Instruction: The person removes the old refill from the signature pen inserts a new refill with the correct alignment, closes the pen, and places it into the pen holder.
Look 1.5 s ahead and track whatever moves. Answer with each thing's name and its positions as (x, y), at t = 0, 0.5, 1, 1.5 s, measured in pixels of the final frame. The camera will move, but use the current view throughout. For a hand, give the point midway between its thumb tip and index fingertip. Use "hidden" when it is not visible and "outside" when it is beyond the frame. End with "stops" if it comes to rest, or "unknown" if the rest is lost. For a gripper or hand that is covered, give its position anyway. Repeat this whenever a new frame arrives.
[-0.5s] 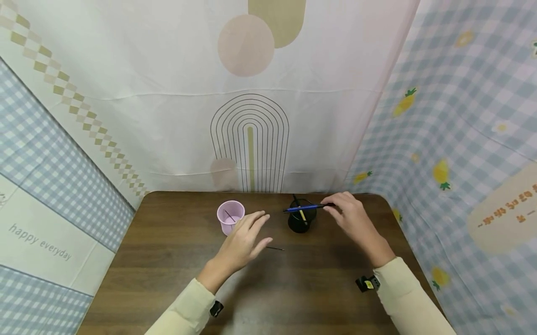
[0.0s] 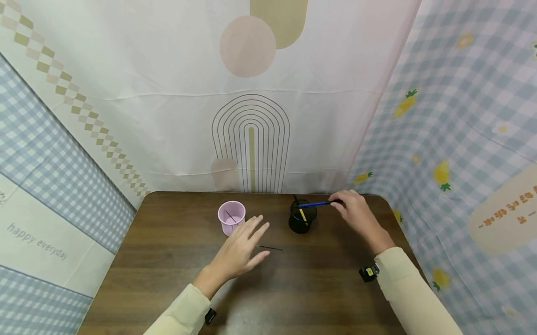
blue pen: (318, 204) (318, 205) (311, 209) (307, 211)
left hand: (270, 238) (265, 248) (255, 253) (245, 256)
right hand: (331, 203) (330, 204) (322, 205) (313, 206)

